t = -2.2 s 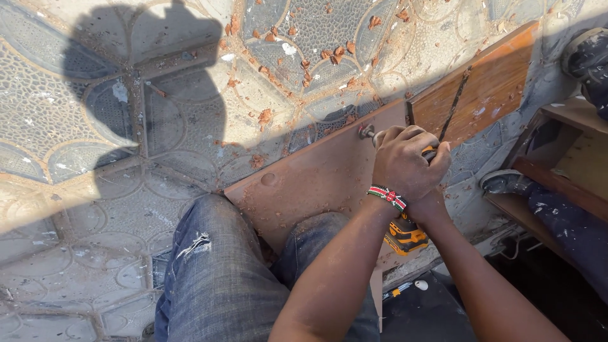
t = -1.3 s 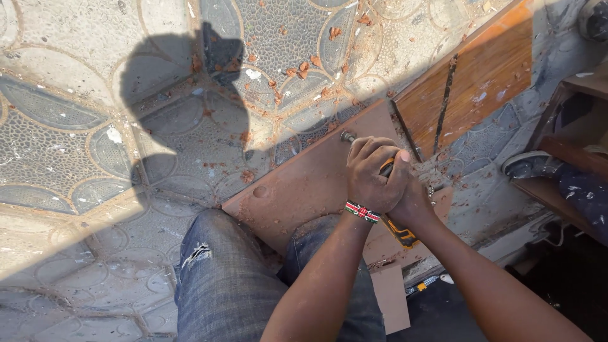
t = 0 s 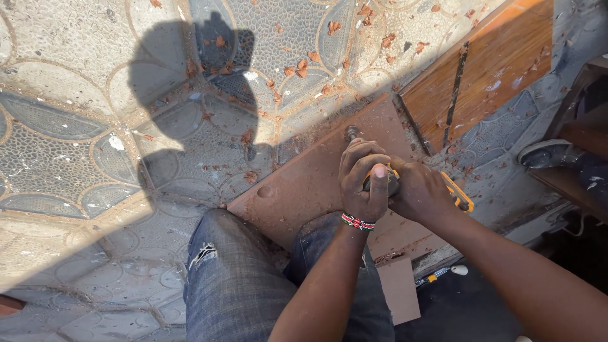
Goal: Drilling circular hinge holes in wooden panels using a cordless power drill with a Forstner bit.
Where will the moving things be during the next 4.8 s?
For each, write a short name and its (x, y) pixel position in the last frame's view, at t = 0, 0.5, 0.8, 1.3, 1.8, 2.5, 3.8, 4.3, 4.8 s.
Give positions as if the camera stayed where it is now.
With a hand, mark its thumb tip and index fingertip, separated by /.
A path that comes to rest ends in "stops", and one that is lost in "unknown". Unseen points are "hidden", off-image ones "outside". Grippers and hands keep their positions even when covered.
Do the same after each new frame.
orange cordless drill with Forstner bit: (391, 179) (391, 171) (388, 160) (388, 173) (392, 174) (392, 175) (393, 173) (411, 189) (420, 192)
left hand: (379, 165)/(390, 159) (404, 154)/(403, 151) (400, 142)/(400, 142) (381, 163)/(388, 149) (401, 166)/(401, 152) (396, 167)/(398, 152) (404, 174)/(398, 146) (331, 193)/(297, 144) (333, 191)/(299, 143)
right hand: (384, 187)/(390, 174) (385, 183)/(393, 179) (383, 175)/(392, 175) (379, 175)/(394, 164) (390, 182)/(395, 172) (389, 182)/(395, 173) (374, 179)/(386, 171) (391, 201)/(395, 196) (396, 199)/(393, 192)

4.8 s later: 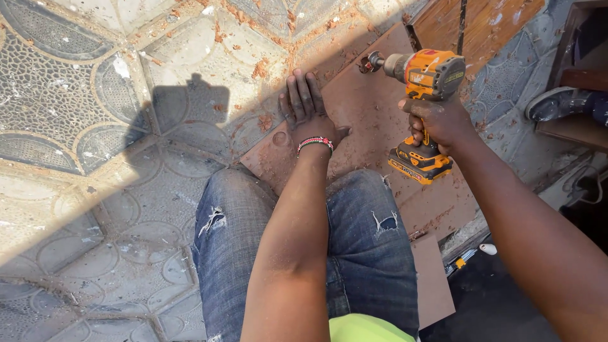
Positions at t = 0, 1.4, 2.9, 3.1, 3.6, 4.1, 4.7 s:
orange cordless drill with Forstner bit: (429, 90) (415, 92) (407, 93) (408, 95) (401, 93) (401, 97) (444, 142)
left hand: (348, 128)/(310, 77) (347, 128)/(311, 77) (345, 128)/(309, 81) (344, 129)/(309, 81) (342, 134)/(306, 87) (341, 134)/(305, 87) (340, 132)/(299, 85)
right hand: (408, 103)/(404, 103) (408, 114)/(404, 105) (396, 107)/(399, 95) (402, 110)/(409, 95) (399, 102)/(406, 101) (391, 104)/(396, 102) (432, 130)/(424, 126)

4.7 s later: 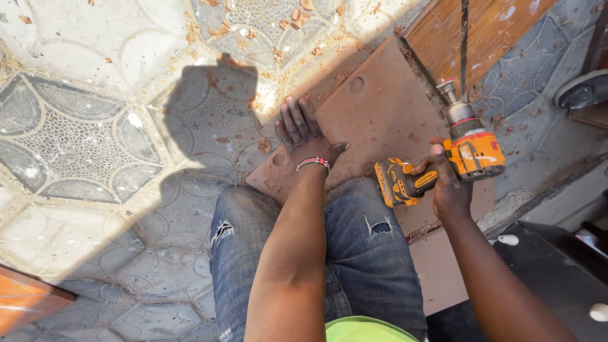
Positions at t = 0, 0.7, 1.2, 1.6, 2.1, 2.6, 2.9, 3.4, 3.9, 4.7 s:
orange cordless drill with Forstner bit: (454, 160) (430, 192) (401, 143) (384, 219) (381, 261) (373, 262) (358, 261) (347, 248) (370, 265) (396, 280)
brown panel with two hinge holes: (359, 141) (359, 141) (359, 141) (359, 141) (359, 141) (337, 130) (326, 126) (310, 125) stops
plain brown panel: (441, 276) (441, 276) (441, 276) (441, 276) (441, 276) (441, 276) (441, 276) (400, 222) (423, 225) (332, 166)
left hand: (347, 143)/(301, 100) (351, 142)/(302, 93) (318, 114)/(260, 68) (261, 78)/(195, 48) (219, 47)/(134, 3) (280, 152)/(292, 132) (272, 170)/(289, 147) (307, 203)/(282, 193) (331, 193)/(313, 206) (231, 127)/(189, 133)
right hand: (440, 148)/(434, 140) (409, 176)/(402, 170) (380, 134)/(385, 141) (377, 231)/(383, 224) (372, 253)/(378, 255) (368, 252)/(370, 252) (354, 249)/(358, 250) (344, 240)/(346, 242) (367, 259)/(369, 257) (383, 272)/(389, 267)

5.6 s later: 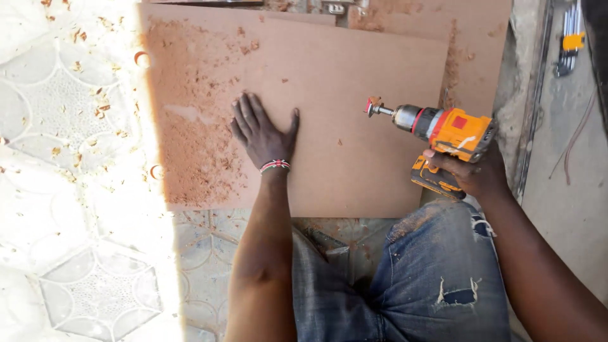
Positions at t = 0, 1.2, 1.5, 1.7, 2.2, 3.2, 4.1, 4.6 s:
orange cordless drill with Forstner bit: (448, 141) (373, 99) (382, 122) (381, 159) (369, 181) (370, 182) (374, 178) (369, 190)
plain brown panel: (337, 119) (310, 140) stops
left hand: (297, 111)/(249, 95) (298, 130)/(282, 113) (321, 110)/(309, 93) (307, 142)/(303, 129) (282, 180)/(281, 180) (286, 181)/(287, 180) (251, 180)/(256, 161) (272, 214)/(282, 184)
right hand: (430, 158)/(438, 149) (368, 120)/(373, 106) (381, 142)/(376, 131) (376, 178)/(367, 144) (364, 197)/(346, 168) (365, 198)/(348, 168) (368, 181)/(351, 157) (358, 186)/(348, 178)

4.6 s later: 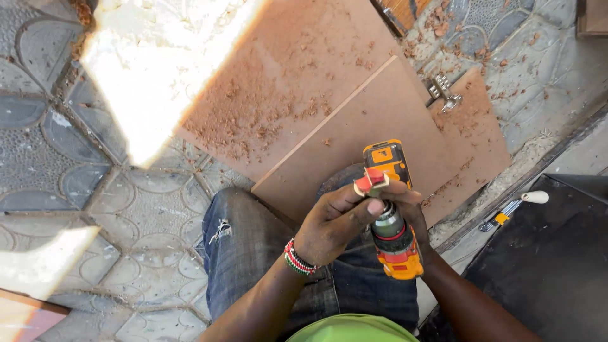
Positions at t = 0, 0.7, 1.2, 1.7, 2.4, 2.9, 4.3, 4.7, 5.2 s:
orange cordless drill with Forstner bit: (392, 220) (394, 155) (406, 192) (454, 191) (445, 188) (436, 153) (434, 143) (433, 141) (432, 138)
left hand: (376, 207)/(402, 186) (333, 188)/(321, 170) (330, 181)/(326, 153) (361, 230)/(360, 202) (312, 179)/(300, 126) (414, 108)/(398, 118) (415, 96)/(409, 106) (408, 94)/(407, 105) (398, 89)/(403, 109)
right hand: (383, 211)/(378, 199) (395, 175)/(385, 139) (397, 194)/(392, 174) (420, 198)/(414, 175) (436, 210)/(419, 180) (412, 159)/(411, 150) (417, 153)/(416, 157) (418, 155)/(416, 160) (418, 153)/(419, 143)

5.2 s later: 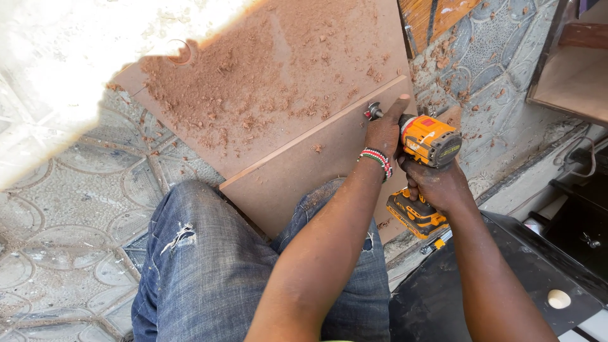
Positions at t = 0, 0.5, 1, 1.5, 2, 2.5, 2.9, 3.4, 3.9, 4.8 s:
orange cordless drill with Forstner bit: (427, 155) (434, 167) (431, 166) (435, 164) (429, 162) (423, 162) (422, 158) (420, 151) (421, 146) (427, 145)
left hand: (414, 98)/(399, 120) (463, 131)/(461, 124) (452, 131)/(457, 127) (449, 134)/(455, 132) (451, 132)/(457, 131) (464, 129)/(468, 134) (467, 128)/(465, 136) (464, 119)/(464, 126) (462, 110)/(462, 119) (457, 111)/(449, 122)
right hand: (410, 167)/(409, 157) (417, 161)/(421, 152) (426, 159)/(422, 156) (426, 151)/(415, 156) (406, 164)/(410, 160) (398, 163)/(399, 158) (391, 163)/(392, 156) (392, 165)/(392, 156) (394, 168)/(391, 152) (400, 166)/(409, 162)

